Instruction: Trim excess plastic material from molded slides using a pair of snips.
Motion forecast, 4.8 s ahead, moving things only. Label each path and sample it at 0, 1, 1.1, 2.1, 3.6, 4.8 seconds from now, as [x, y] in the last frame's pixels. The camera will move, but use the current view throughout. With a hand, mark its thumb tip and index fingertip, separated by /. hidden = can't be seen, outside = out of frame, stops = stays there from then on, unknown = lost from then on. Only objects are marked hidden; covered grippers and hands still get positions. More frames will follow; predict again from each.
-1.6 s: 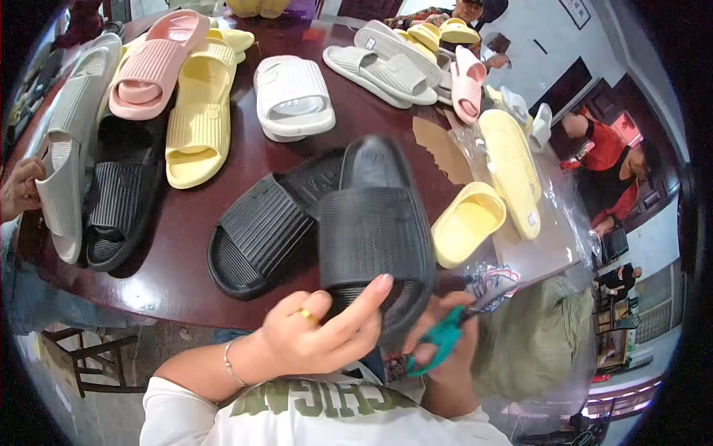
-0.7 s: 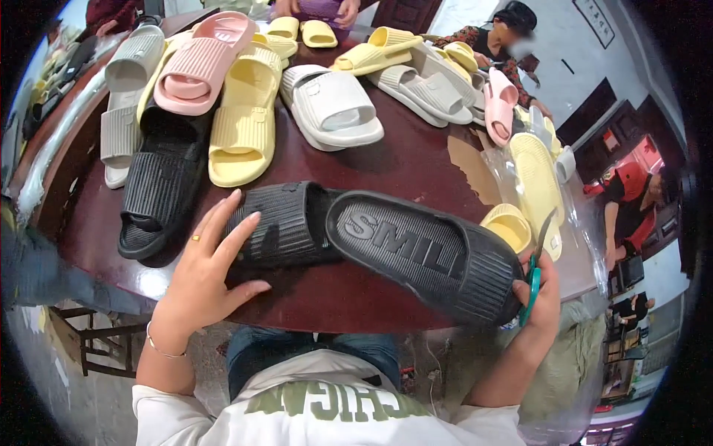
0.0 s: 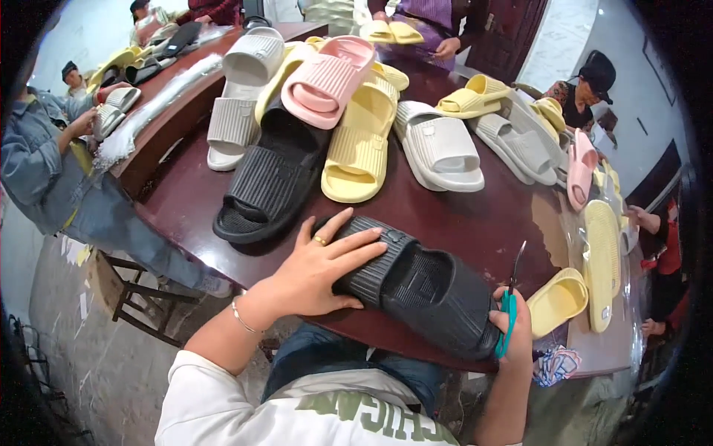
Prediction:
teal-handled snips: [510, 303] [549, 409] [554, 413] hidden [486, 321] [514, 315]
black ribbed slide: [437, 299] [200, 73] stops
black ribbed slide: [377, 262] [197, 114] [198, 113] [197, 123] stops
off-white ribbed slide: [442, 154] [442, 154] [442, 154] [442, 154] [442, 154] [437, 223]
off-white ribbed slide: [419, 123] [419, 123] [419, 123] [419, 123] [419, 123] [437, 163]
left hand: [354, 301]/[384, 248] [198, 147]/[176, 119] [196, 146]/[174, 117] [444, 399]/[443, 388] [437, 408]/[446, 408] [392, 260]/[400, 246]
right hand: [491, 318]/[498, 296] [574, 430]/[575, 386] [571, 442]/[578, 400] [548, 381]/[530, 361] [458, 336]/[469, 297] [518, 289]/[520, 280]

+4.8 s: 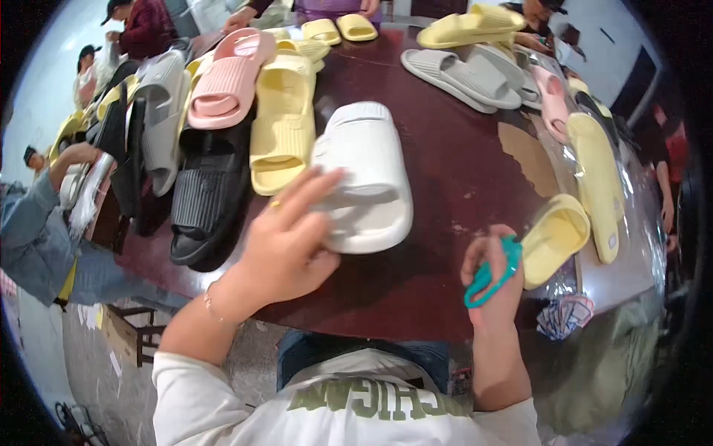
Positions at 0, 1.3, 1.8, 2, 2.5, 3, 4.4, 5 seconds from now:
teal-handled snips: [496, 271] [416, 291] [383, 289] [475, 230] [589, 314] [488, 335] [425, 279] [593, 330]
off-white ribbed slide: [365, 190] [333, 229] [327, 229] [330, 228] [309, 217] [338, 229] [344, 260] [336, 227]
off-white ribbed slide: [356, 123] [419, 213] [419, 210] [417, 212] [404, 197] [413, 205] [463, 159] [463, 159]
left hand: [325, 244]/[321, 229] [327, 263]/[326, 237] [328, 263]/[330, 238] [325, 263]/[324, 242] [307, 259]/[302, 234] [338, 285]/[318, 246] [271, 301]/[265, 265] [239, 285]/[240, 259]
right hand: [493, 239]/[496, 227] [409, 274]/[421, 262] [402, 275]/[401, 262] [450, 236]/[470, 212] [585, 322]/[605, 303] [462, 323]/[497, 306] [442, 262]/[440, 257] [586, 327]/[607, 313]

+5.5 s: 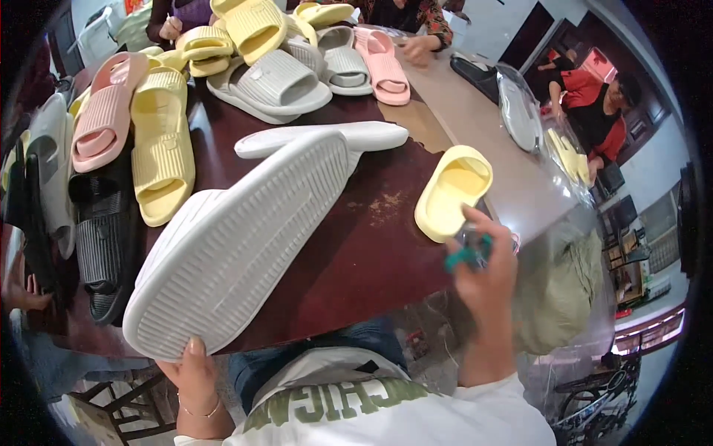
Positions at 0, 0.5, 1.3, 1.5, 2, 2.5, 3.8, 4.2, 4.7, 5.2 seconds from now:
teal-handled snips: [470, 252] [379, 158] [364, 222] [384, 230] [347, 275] [337, 289] [405, 263] [406, 262] [400, 260] [438, 230]
off-white ribbed slide: [239, 245] [232, 268] [302, 249] [312, 250] [32, 292] [37, 266] stops
off-white ribbed slide: [329, 136] [315, 135] [297, 142] [287, 122] [14, 231] [31, 214] [48, 220] stops
light gray ribbed slide: hidden hidden hidden hidden hidden hidden [265, 57] [272, 156] [274, 135] [287, 237]
light gray ribbed slide: hidden hidden hidden hidden hidden hidden hidden [298, 91] [314, 80] [377, 220]
nested pair of yellow slides: [252, 22] [252, 22] [252, 22] [252, 22] [252, 22] [252, 22] [252, 22] [255, 24] [272, 63] [272, 63]
left hand: [185, 340]/[155, 312] [187, 363]/[145, 331] [291, 310]/[291, 319] [284, 313]/[281, 323] [62, 316]/[54, 321] [59, 313]/[51, 299] [302, 110]/[291, 97] [296, 260]/[288, 243] [273, 174]/[271, 130] [219, 335]/[222, 330]
right hand: [450, 239]/[474, 215] [380, 172]/[393, 141] [339, 234]/[341, 203] [365, 218]/[359, 198] [320, 293]/[319, 251] [315, 303]/[310, 265] [383, 274]/[377, 252] [379, 266]/[375, 248] [377, 258]/[372, 241] [421, 214]/[418, 213]

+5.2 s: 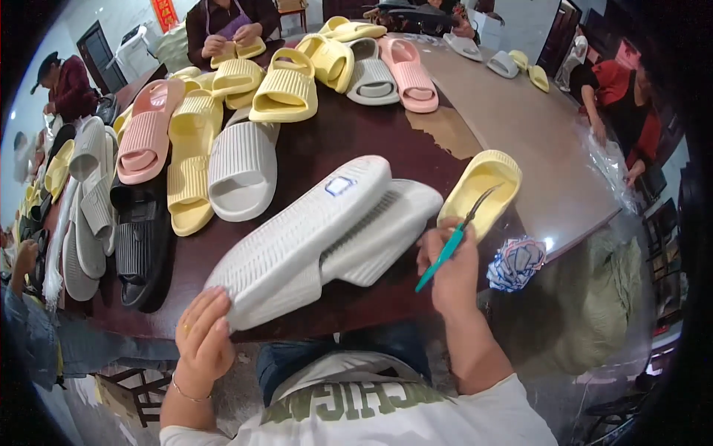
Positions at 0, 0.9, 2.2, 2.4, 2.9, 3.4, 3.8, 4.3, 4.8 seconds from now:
teal-handled snips: [455, 240] [439, 231] [547, 257] [518, 262] [423, 267] [524, 188] [435, 202] [413, 283] [379, 305]
light gray ribbed slide: [299, 243] [335, 279] [304, 228] [294, 228] [293, 239] [287, 197] [305, 209] stops
light gray ribbed slide: [388, 229] [372, 181] [379, 196] [368, 188] [377, 202] [461, 241] [367, 241] [286, 177] [301, 177]
blue-bordered sticker: [340, 185] [416, 205] hidden hidden hidden hidden hidden hidden hidden
blue-bordered sticker: hidden hidden hidden hidden hidden [477, 303] [400, 348] [372, 256] [376, 258]
left hand: [236, 324]/[236, 319] [332, 388]/[339, 373] [282, 331]/[287, 323] [243, 312]/[246, 302] [235, 305]/[227, 296] [290, 322]/[288, 305] [359, 336]/[359, 282] [350, 282]/[325, 244] [343, 274]/[335, 249]
right hand: [435, 224]/[436, 222] [422, 231]/[440, 207] [546, 266]/[560, 239] [521, 277]/[530, 248] [400, 269]/[430, 234] [501, 189]/[494, 186] [415, 201]/[417, 197] [389, 282]/[413, 254] [384, 286]/[387, 276]

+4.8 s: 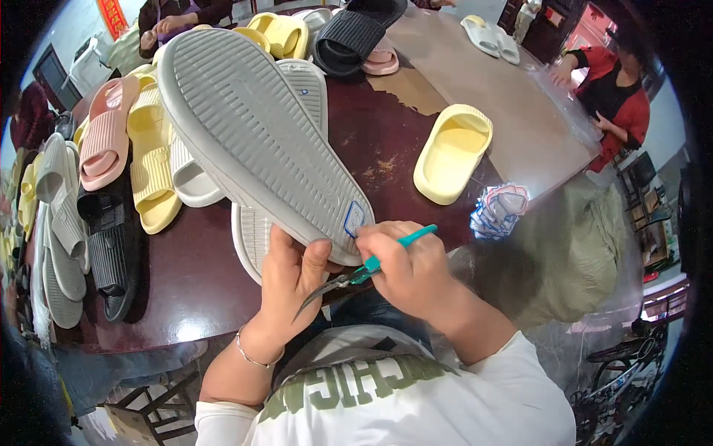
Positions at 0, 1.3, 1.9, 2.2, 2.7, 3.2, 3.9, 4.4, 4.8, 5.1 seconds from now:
teal-handled snips: [365, 268] [385, 247] [409, 229] [389, 254] [381, 246] [393, 237] [540, 226] [507, 240] [454, 273] [471, 220]
light gray ribbed slide: [265, 145] [254, 153] [258, 157] [257, 157] [269, 152] [266, 153] [261, 163] [320, 160] [367, 138] [384, 148]
left hand: [323, 239]/[310, 216] [323, 253]/[314, 234] [329, 254]/[314, 236] [331, 257]/[315, 238] [337, 260]/[319, 236] [335, 257]/[315, 232] [313, 254]/[303, 233] [358, 272]/[345, 246] [369, 288]/[357, 245] [326, 317]/[329, 258]
right hand: [367, 248]/[369, 234] [374, 246]/[386, 220] [377, 229]/[403, 209] [371, 240]/[391, 221] [385, 251]/[382, 222] [375, 238]/[383, 216] [522, 208]/[543, 204] [486, 243]/[502, 224] [421, 261]/[447, 250] [451, 211]/[459, 192]

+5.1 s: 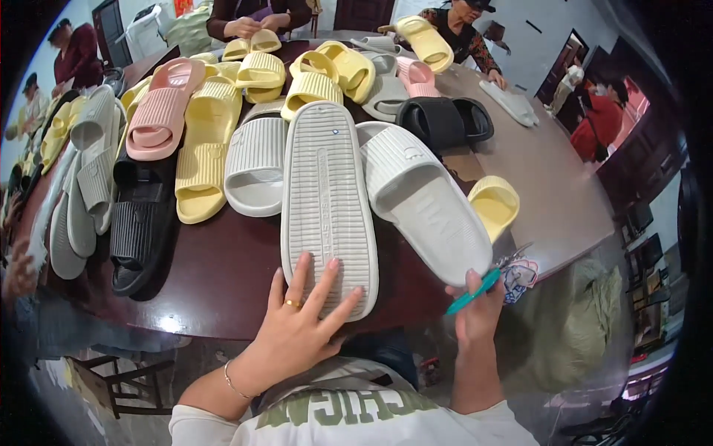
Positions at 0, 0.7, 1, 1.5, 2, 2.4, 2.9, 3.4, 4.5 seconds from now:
teal-handled snips: [485, 282] [457, 309] [444, 307] [444, 290] [462, 286] [436, 325] [454, 292] [479, 225] [462, 234]
light gray ribbed slide: [328, 210] [299, 222] [251, 217] [227, 214] [393, 262] [363, 252] [289, 231] [192, 261] [142, 253]
light gray ribbed slide: [423, 203] [383, 209] [351, 215] [402, 195] [428, 188] [421, 230] [377, 230] [317, 255] [225, 155]
left hand: [338, 343]/[359, 291] [337, 330]/[342, 278] [279, 306]/[280, 269] [112, 321]/[100, 299] [346, 343]/[357, 304] [325, 301]/[311, 256] [243, 261]/[236, 239] [156, 276]/[159, 264] [93, 278]/[83, 256]
right hand: [470, 271]/[478, 256] [440, 294]/[452, 270] [424, 302]/[432, 275] [428, 278]/[448, 253] [424, 285]/[457, 266] [406, 318]/[436, 301] [424, 284]/[446, 256] [476, 212]/[467, 197] [419, 224]/[443, 202]

